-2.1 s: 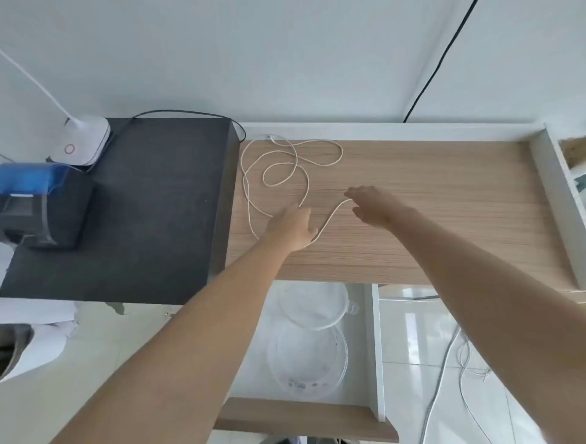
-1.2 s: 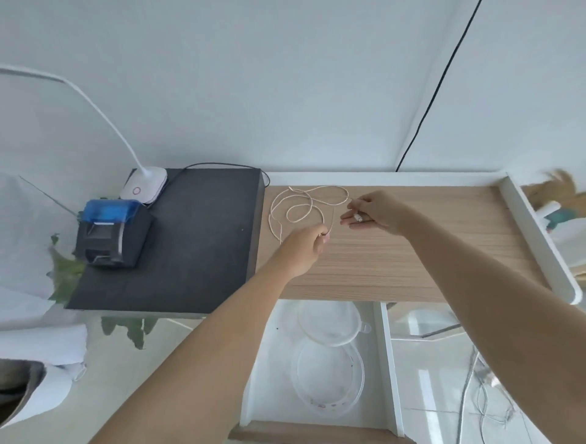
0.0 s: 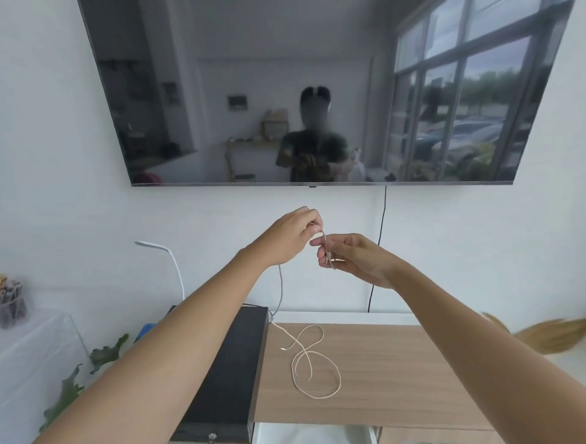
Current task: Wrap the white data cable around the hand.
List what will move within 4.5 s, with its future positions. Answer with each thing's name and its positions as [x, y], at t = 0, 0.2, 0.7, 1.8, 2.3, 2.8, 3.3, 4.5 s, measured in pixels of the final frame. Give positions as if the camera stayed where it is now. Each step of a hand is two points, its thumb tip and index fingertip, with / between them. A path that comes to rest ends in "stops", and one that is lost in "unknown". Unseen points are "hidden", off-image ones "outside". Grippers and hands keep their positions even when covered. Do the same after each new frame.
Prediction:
white data cable: [298, 337] [300, 334] [307, 338] [276, 292] [321, 223] [330, 239] [319, 215] [321, 194]
left hand: [315, 225]/[316, 233] [321, 222]/[329, 230] [329, 237]/[335, 251] [318, 214]/[318, 221] [307, 225]/[322, 228] [313, 225]/[316, 238] [304, 217]/[314, 225] [318, 221]/[327, 236]
right hand: [325, 243]/[312, 250] [329, 235]/[315, 239] [340, 229]/[336, 236] [338, 199]/[311, 241] [329, 191]/[304, 212] [328, 224]/[319, 248] [347, 173]/[296, 207] [360, 152]/[301, 182]

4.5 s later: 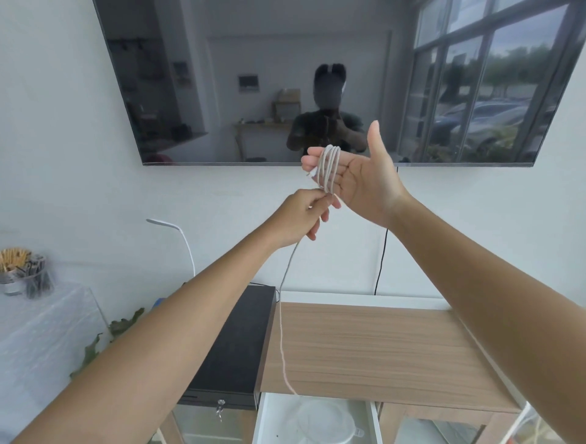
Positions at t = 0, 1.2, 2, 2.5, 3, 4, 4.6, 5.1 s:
white data cable: [328, 170] [327, 179] [321, 184] [323, 216] [313, 203] [325, 204] [334, 194] [324, 223]
left hand: [324, 199]/[333, 213] [317, 213]/[322, 228] [313, 199]/[324, 202] [307, 201]/[310, 210] [299, 200]/[310, 203] [316, 172]/[317, 183] [324, 225]/[324, 240] [309, 195]/[312, 205]
right hand: [369, 126]/[308, 159] [352, 135]/[306, 175] [361, 133]/[295, 174] [331, 168]/[306, 223] [341, 146]/[284, 202] [348, 155]/[301, 210] [357, 149]/[310, 192] [307, 217]/[330, 231]

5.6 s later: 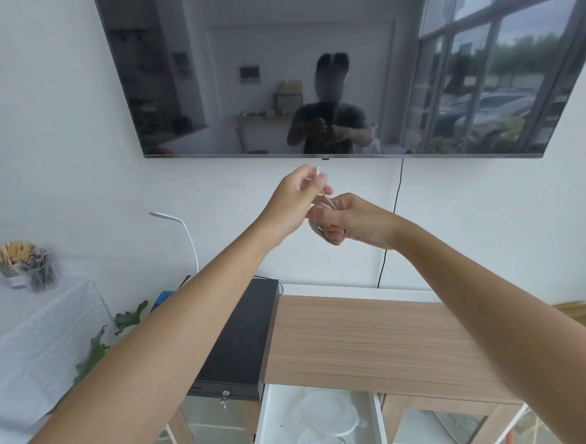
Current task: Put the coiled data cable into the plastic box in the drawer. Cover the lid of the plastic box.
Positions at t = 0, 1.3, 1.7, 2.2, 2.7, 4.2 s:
white data cable: [326, 220] [295, 229] [306, 255] [322, 389] outside outside
round translucent plastic lid: [330, 413] [330, 413] [330, 413] [330, 413] [330, 413] outside
left hand: [324, 175]/[326, 187] [287, 222]/[290, 221] [304, 254]/[303, 251] [313, 390]/[314, 385] outside outside
right hand: [312, 218]/[340, 227] [302, 223]/[300, 223] [316, 248]/[313, 249] [328, 388]/[330, 386] outside outside

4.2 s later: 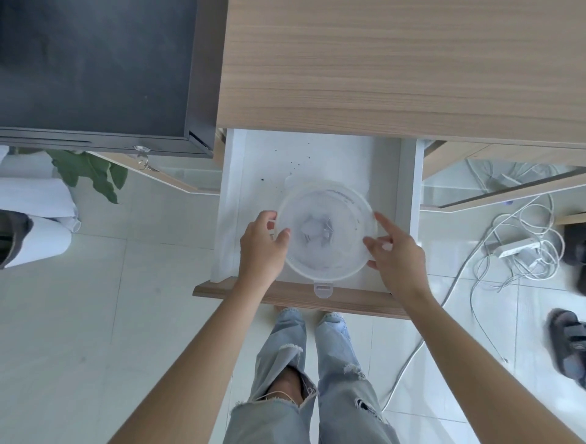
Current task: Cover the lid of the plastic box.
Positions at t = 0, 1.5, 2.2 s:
round translucent plastic lid: [325, 231] [319, 227] [316, 224]
left hand: [287, 228]/[279, 216] [316, 282]/[308, 216] [315, 217]/[290, 176]
right hand: [368, 235]/[377, 209] [340, 211]/[353, 182] [328, 237]/[352, 180]

